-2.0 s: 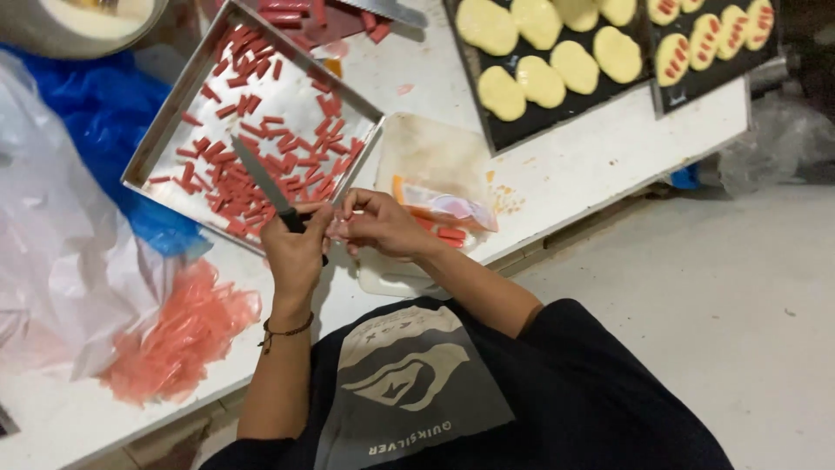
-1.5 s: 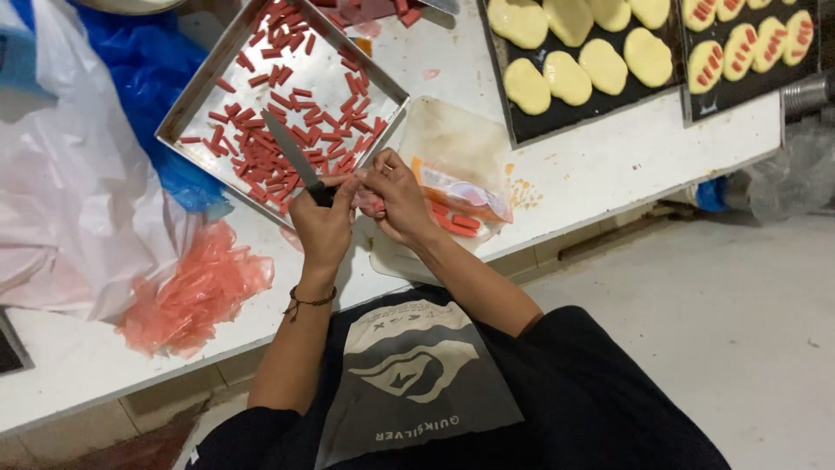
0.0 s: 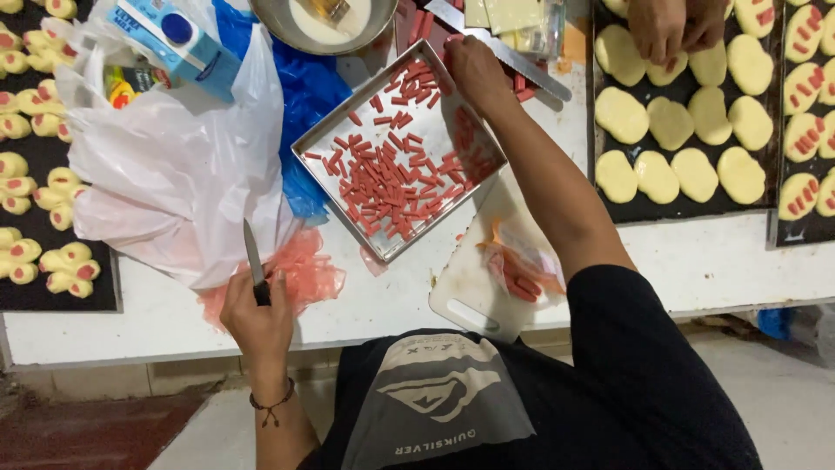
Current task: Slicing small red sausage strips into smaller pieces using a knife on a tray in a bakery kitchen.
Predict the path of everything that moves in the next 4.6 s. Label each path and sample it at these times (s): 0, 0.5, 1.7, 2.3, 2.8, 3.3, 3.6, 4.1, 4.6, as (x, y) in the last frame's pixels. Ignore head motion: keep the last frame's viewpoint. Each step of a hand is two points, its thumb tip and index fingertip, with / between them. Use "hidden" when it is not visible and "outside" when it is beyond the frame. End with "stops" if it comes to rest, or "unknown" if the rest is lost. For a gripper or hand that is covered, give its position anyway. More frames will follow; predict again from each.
black-handled knife: (254, 261) (361, 219) (478, 269) (490, 256) (524, 240) (550, 227) (562, 228) (561, 229) (524, 218)
red sausage: (454, 46) (489, 88) (510, 235) (508, 233) (536, 223) (563, 218) (570, 213) (571, 212) (539, 204)
left hand: (279, 272)/(271, 264) (371, 240)/(367, 217) (470, 288)/(474, 268) (484, 275)/(485, 253) (516, 265)/(518, 243) (542, 253)/(552, 243) (558, 259)/(550, 239) (557, 258)/(553, 239) (515, 246)/(524, 242)
right hand: (457, 55)/(455, 65) (502, 76)/(495, 55) (516, 240)/(523, 201) (518, 236)/(528, 204) (556, 218)/(544, 198) (565, 217)/(558, 195) (572, 214)/(569, 191) (574, 212)/(570, 190) (539, 201)/(538, 177)

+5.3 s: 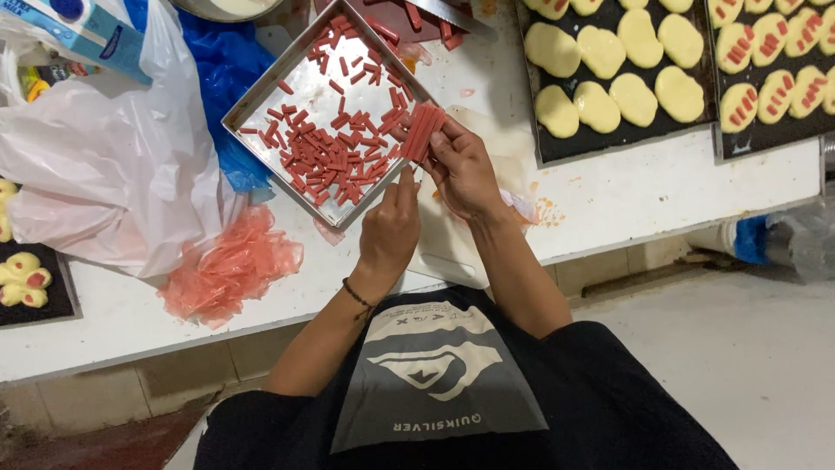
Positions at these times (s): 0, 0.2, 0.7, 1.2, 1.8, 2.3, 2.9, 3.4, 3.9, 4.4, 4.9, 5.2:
black-handled knife: (414, 164) (411, 168) (378, 182) (374, 190) (318, 173) (328, 147) (347, 135) (334, 153) (244, 229) (248, 233) (293, 223) (383, 162)
red sausage: (421, 132) (420, 133) (403, 162) (398, 173) (368, 183) (363, 191) (388, 177) (364, 177) (353, 119) hidden hidden hidden
red sausage: hidden hidden hidden hidden hidden hidden hidden hidden hidden hidden (412, 54) (419, 126)
left hand: (416, 187)/(408, 171) (419, 180)/(417, 167) (353, 202)/(358, 197) (358, 209)/(364, 198) (323, 194)/(304, 171) (349, 168)/(350, 169) (388, 164)/(382, 163) (368, 170)/(366, 174) (264, 245)/(258, 242) (256, 238)/(252, 228) (309, 222)/(296, 206) (389, 192)/(384, 167)
right hand: (431, 135)/(420, 108) (419, 137)/(414, 108) (401, 181)/(391, 151) (400, 189)/(386, 165) (367, 185)/(355, 144) (369, 197)/(351, 132) (398, 179)/(400, 149) (359, 178)/(382, 173) (361, 125)/(342, 104) (380, 36)/(366, 30) (410, 71)/(403, 30) (423, 128)/(415, 110)

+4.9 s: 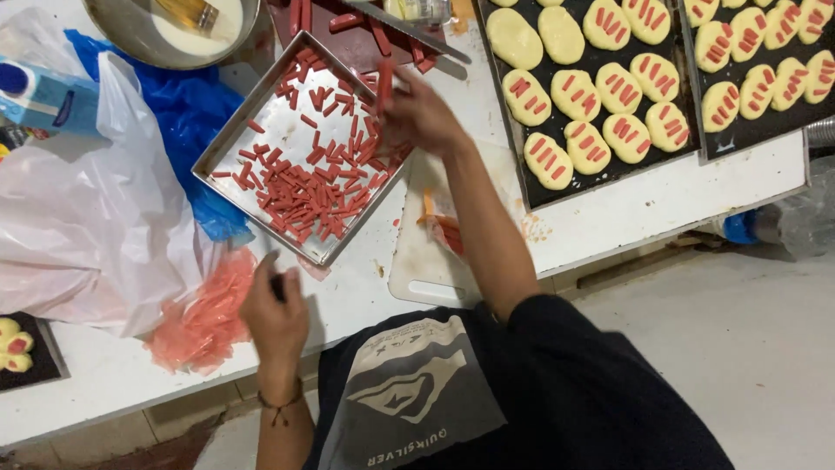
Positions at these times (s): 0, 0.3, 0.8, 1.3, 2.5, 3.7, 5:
black-handled knife: (277, 272) (362, 208) (406, 214) (407, 205) (414, 191) (415, 180) (406, 190)
red sausage: (385, 86) (397, 167) (424, 169) (425, 165) (420, 161) (428, 176) (419, 168)
left hand: (293, 270)/(279, 253) (372, 239)/(364, 213) (402, 243)/(398, 213) (403, 231)/(397, 207) (422, 204)/(410, 210) (411, 206)/(417, 225) (406, 207)/(397, 213)
right hand: (384, 104)/(373, 61) (401, 170)/(391, 150) (428, 173)/(423, 132) (430, 164)/(427, 132) (424, 158)/(421, 133) (427, 168)/(417, 157) (416, 164)/(412, 147)

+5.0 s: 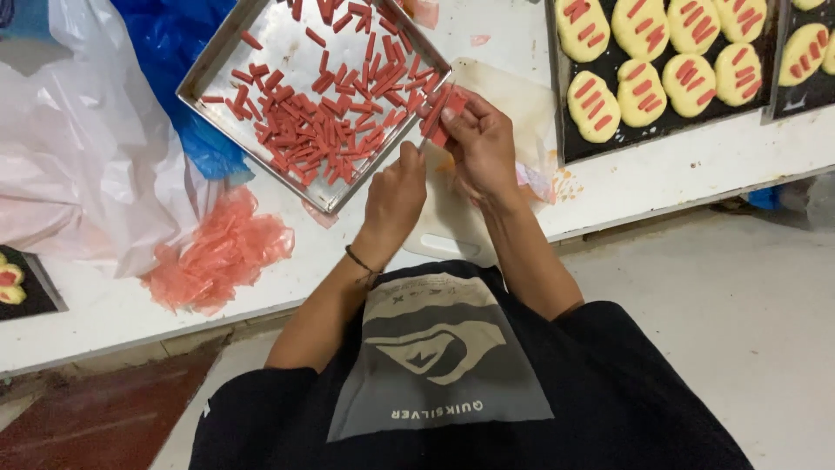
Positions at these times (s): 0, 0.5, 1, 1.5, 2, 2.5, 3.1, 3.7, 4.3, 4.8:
black-handled knife: (424, 138) (426, 152) (425, 149) (388, 151) (370, 168) (344, 166) (339, 135) (344, 111) (306, 100) (211, 190)
red sausage: (444, 115) (441, 114) (435, 115) (433, 129) (403, 147) (373, 142) (346, 170) (369, 159) (359, 138) (361, 106)
left hand: (423, 159)/(412, 164) (433, 174)/(416, 146) (432, 169)/(425, 168) (382, 179)/(377, 178) (343, 185)/(341, 195) (312, 179)/(321, 172) (359, 159)/(349, 138) (377, 145)/(351, 151) (354, 124)/(359, 132) (262, 178)/(258, 188)
right hand: (441, 110)/(437, 87) (451, 118)/(438, 85) (445, 114)/(429, 90) (423, 138)/(416, 107) (400, 170)/(384, 143) (375, 161)/(367, 141) (349, 183)/(336, 183) (372, 174)/(351, 108) (354, 107)/(368, 124) (348, 124)/(344, 111)

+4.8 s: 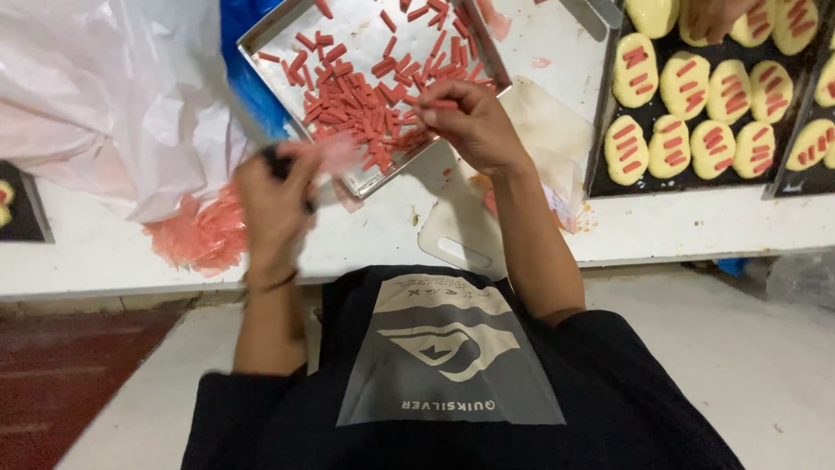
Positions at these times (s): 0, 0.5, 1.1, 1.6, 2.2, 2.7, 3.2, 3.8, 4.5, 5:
black-handled knife: (271, 154) (242, 180) (367, 140) (490, 157) (487, 152) (491, 152) (493, 154) (484, 157) (482, 135) (486, 153)
red sausage: hidden hidden (512, 50) (533, 107) (518, 117) (517, 121) (521, 128) (514, 134) (512, 131) (506, 128)
left hand: (323, 153)/(318, 162) (269, 205)/(253, 202) (371, 172)/(371, 143) (475, 192)/(477, 162) (487, 171)/(480, 156) (490, 172)/(478, 172) (489, 172)/(477, 174) (479, 177)/(468, 176) (480, 164)/(468, 181) (487, 173)/(474, 178)
right hand: (419, 118)/(419, 105) outside (516, 56)/(520, 3) (533, 118)/(548, 61) (519, 123)/(531, 77) (532, 114)/(524, 85) (517, 125)/(518, 101) (516, 129)/(518, 105) stops

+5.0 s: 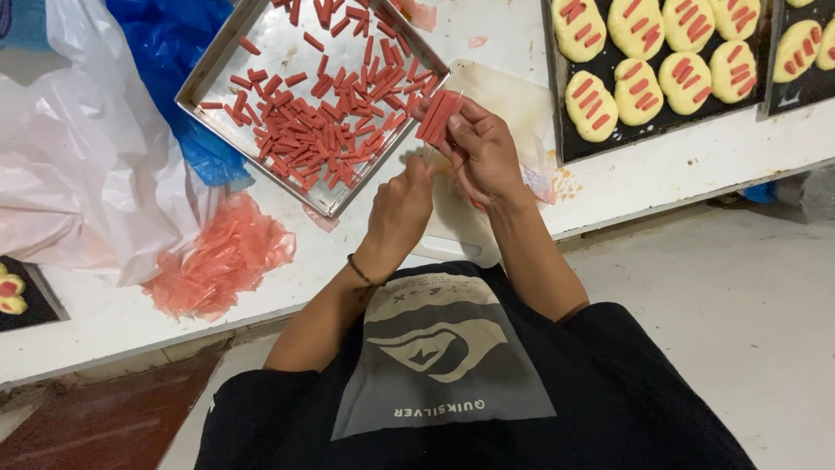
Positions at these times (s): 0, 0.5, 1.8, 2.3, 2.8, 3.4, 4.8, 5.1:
black-handled knife: (425, 146) (391, 146) (381, 161) (366, 133) (305, 106) (328, 118) (233, 221) (177, 243)
red sausage: (438, 117) (436, 128) (410, 138) (376, 164) (386, 156) (387, 162) (424, 114) hidden
left hand: (430, 167)/(423, 174) (390, 175)/(376, 178) (359, 172)/(347, 171) (390, 175)/(371, 137) (329, 124)/(310, 110) (383, 149)/(379, 139) (251, 245)/(245, 248) (214, 248)/(206, 257)
right hand: (449, 119)/(439, 91) (434, 137)/(426, 106) (405, 158)/(402, 140) (384, 181)/(374, 163) (384, 164)/(367, 149) (392, 149)/(402, 147) (399, 128)/(384, 115) (426, 23)/(423, 21)

